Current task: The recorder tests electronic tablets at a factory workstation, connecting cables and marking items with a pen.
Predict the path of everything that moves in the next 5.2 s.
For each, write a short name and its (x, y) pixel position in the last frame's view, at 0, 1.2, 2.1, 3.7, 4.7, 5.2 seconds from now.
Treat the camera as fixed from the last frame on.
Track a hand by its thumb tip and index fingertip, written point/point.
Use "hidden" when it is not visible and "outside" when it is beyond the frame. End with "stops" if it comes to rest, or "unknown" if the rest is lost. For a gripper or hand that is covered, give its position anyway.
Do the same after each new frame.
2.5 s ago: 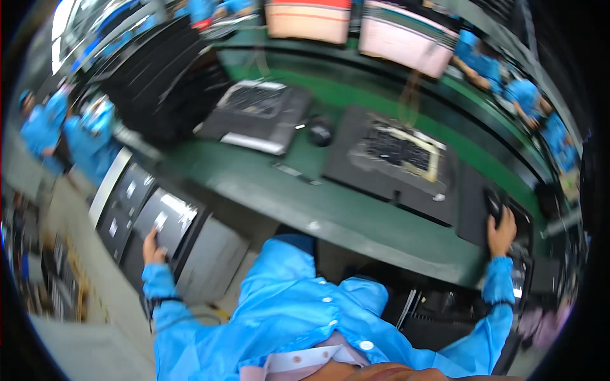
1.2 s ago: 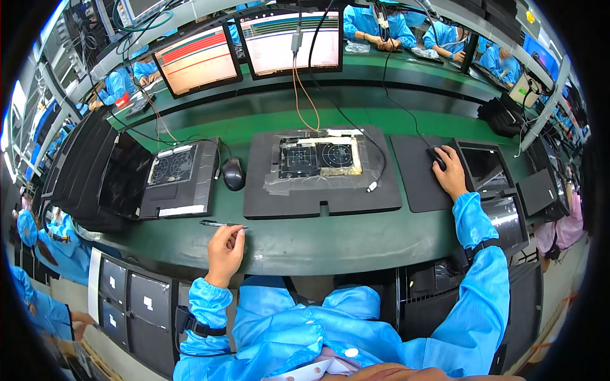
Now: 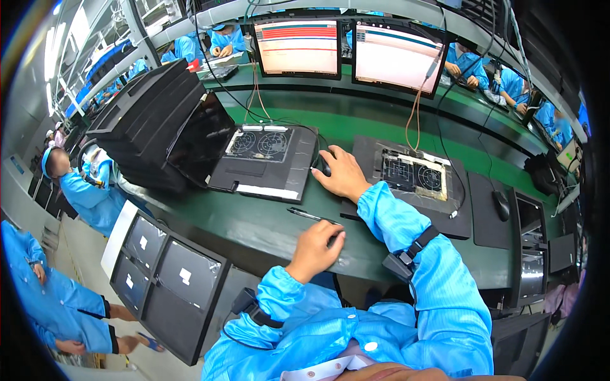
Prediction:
black tablet with white stickers: (530, 218) (521, 219) (333, 218) (215, 222) (231, 195) (249, 149)
black cable with small plug: hidden hidden hidden (263, 207) (293, 186) hidden
left hand: (341, 234)/(341, 228) (330, 231)/(330, 228) (333, 254)/(341, 231) (223, 242)/(225, 226) (250, 205)/(255, 194) (262, 157)/(275, 161)
right hand: (317, 171)/(323, 151) (536, 224)/(534, 223) (380, 175)/(380, 178) (273, 212)/(272, 202) (298, 199)/(294, 185) (294, 177)/(286, 162)

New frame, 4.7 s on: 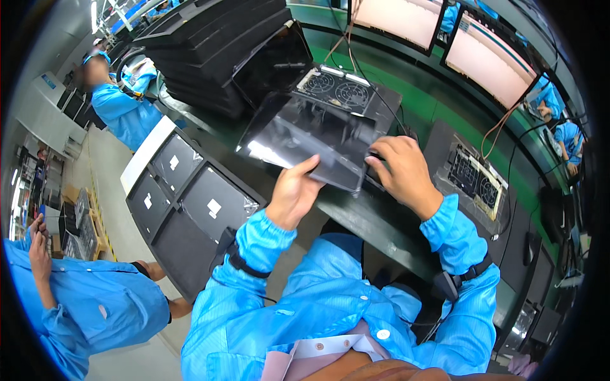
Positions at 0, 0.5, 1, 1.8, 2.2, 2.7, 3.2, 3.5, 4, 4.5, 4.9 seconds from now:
black tablet with white stickers: (310, 141) (338, 97) (347, 95) (364, 109) stops
black tablet with white stickers: hidden hidden hidden hidden (526, 327) (527, 329) (460, 256) (407, 208) (397, 197) (383, 258) (380, 261)
black cable with small plug: (374, 152) hidden hidden hidden hidden (389, 122) stops
black cable with white plug: (495, 237) (495, 237) (495, 237) (495, 237) (495, 237) (495, 237) (495, 237) (485, 240) (483, 231) (442, 262) (433, 266)
left hand: (316, 155)/(323, 145) (339, 108)/(350, 117) (327, 129)/(317, 104) (337, 160)/(338, 148) (399, 211)/(406, 201) (434, 247)/(446, 234) (449, 271)/(456, 253) (383, 203)/(394, 200) (377, 195)/(385, 184) (357, 269)/(361, 251) (355, 270)/(366, 250)
right hand: (371, 167)/(371, 150) (368, 141)/(366, 122) (363, 142)/(363, 127) (516, 306)/(525, 297) (513, 310)/(522, 303) (554, 299)/(550, 304) (519, 224)/(510, 214) (484, 245)/(486, 235) (482, 241)/(485, 230) (448, 266)/(448, 259) (443, 271)/(437, 264)

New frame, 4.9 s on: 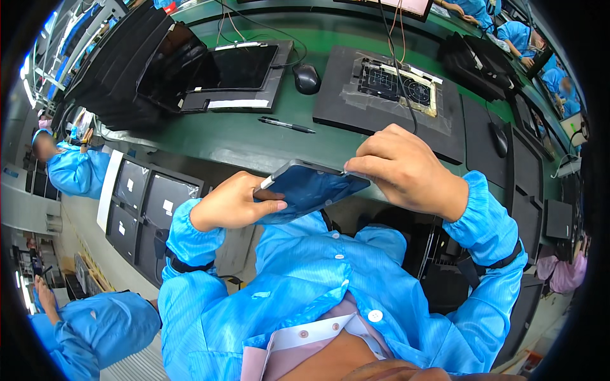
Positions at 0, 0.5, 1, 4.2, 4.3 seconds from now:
black tablet with white stickers: (307, 190) (320, 176) (410, 100) (407, 95) (407, 95)
black cable with white plug: (348, 170) (358, 139) (468, 119) (456, 116) (456, 116)
black foam tray with two tablets: (534, 124) (534, 124) (534, 124) (504, 88) (503, 86)
left hand: (281, 207)/(289, 186) (297, 190)/(299, 168) (375, 87)/(351, 50) (284, 152)/(287, 138) (283, 152)/(285, 139)
right hand: (372, 175)/(354, 167) (394, 181)/(408, 172) (453, 120)/(443, 117) (469, 91)/(475, 91) (469, 90)/(474, 89)

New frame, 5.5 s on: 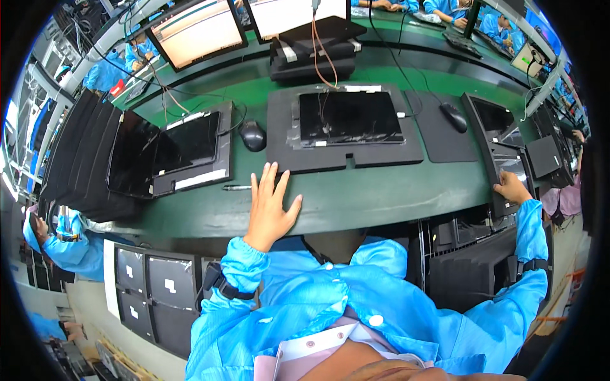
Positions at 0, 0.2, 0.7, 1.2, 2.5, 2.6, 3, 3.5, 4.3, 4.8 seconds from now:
glossy black tablet: (132, 154) (132, 154) (132, 154) (132, 154) (122, 149) (129, 154) (393, 186) (543, 268) hidden hidden
left hand: (297, 197)/(287, 170) (296, 198)/(288, 171) (285, 192)/(277, 165) (301, 198)/(288, 174) (129, 184)/(124, 186) (133, 203)/(128, 203) (306, 200)/(289, 155) (350, 192)/(352, 182) (306, 183)/(298, 190) (312, 183)/(302, 190)
right hand: (496, 188)/(503, 185) (496, 195)/(504, 193) (484, 188)/(489, 177) (487, 171)/(487, 157) (364, 213)/(357, 199) (356, 215)/(339, 193) (424, 223)/(473, 202) (562, 256)/(559, 270) (388, 189)/(395, 184) (356, 208)/(366, 206)

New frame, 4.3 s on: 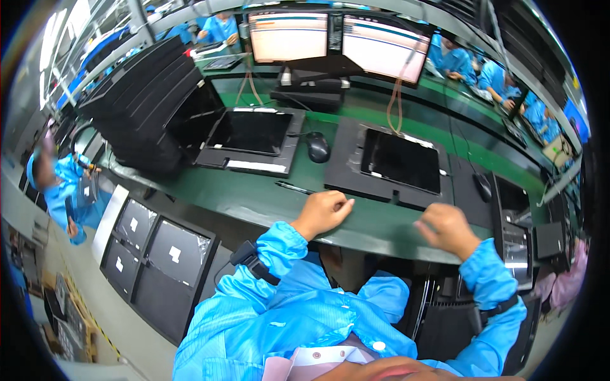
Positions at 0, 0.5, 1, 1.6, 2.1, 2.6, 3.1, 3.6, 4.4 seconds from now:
black tablet with white stickers: (250, 131) (250, 131) (250, 131) (250, 131) (250, 131) (250, 131) (252, 133) (210, 146) (154, 296)
black pen: (296, 188) (296, 188) (296, 188) (296, 188) (296, 188) (296, 188) (296, 188) (296, 188) (182, 235)
left hand: (351, 202)/(341, 207) (357, 203)/(346, 208) (353, 198)/(346, 202) (173, 256)/(158, 261) (164, 262)/(163, 259) (225, 197)/(221, 186) (262, 165)/(256, 137) (191, 178)/(187, 169) (150, 302)/(136, 301)
right hand: (419, 226)/(426, 224) (384, 238)/(394, 238) (387, 227)/(395, 230) (384, 234)/(394, 235) (383, 237)/(393, 237) (325, 169)/(326, 159) (294, 141)/(299, 135) (292, 145)/(286, 123) (172, 243)/(174, 244)

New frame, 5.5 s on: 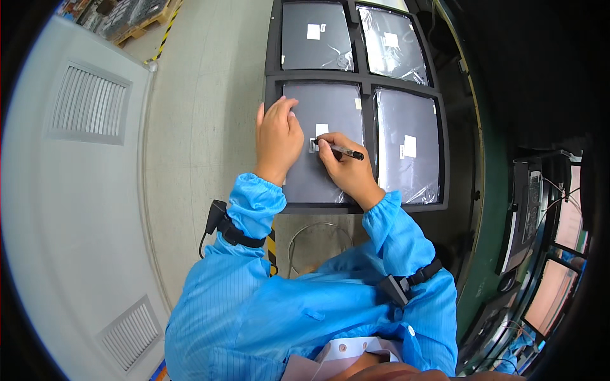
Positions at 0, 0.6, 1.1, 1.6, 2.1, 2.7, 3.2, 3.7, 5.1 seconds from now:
black pen: (339, 149) (499, 243) (489, 265) stops
black four-slot foam tray: (365, 80) (367, 80) (372, 73) (345, 42) (362, 21) stops
black two-slot foam tray: hidden hidden hidden hidden (396, 174) (383, 194) (398, 181) stops
left hand: (290, 115)/(294, 103) (372, 217)/(383, 190) (364, 175)/(371, 155) (354, 113)/(355, 98) (313, 261)/(288, 244) (342, 231)/(350, 216) (446, 234)/(454, 223) (498, 220)/(510, 202) (464, 331)/(480, 329)
right hand: (320, 144)/(320, 139) (492, 249)/(495, 260) unknown

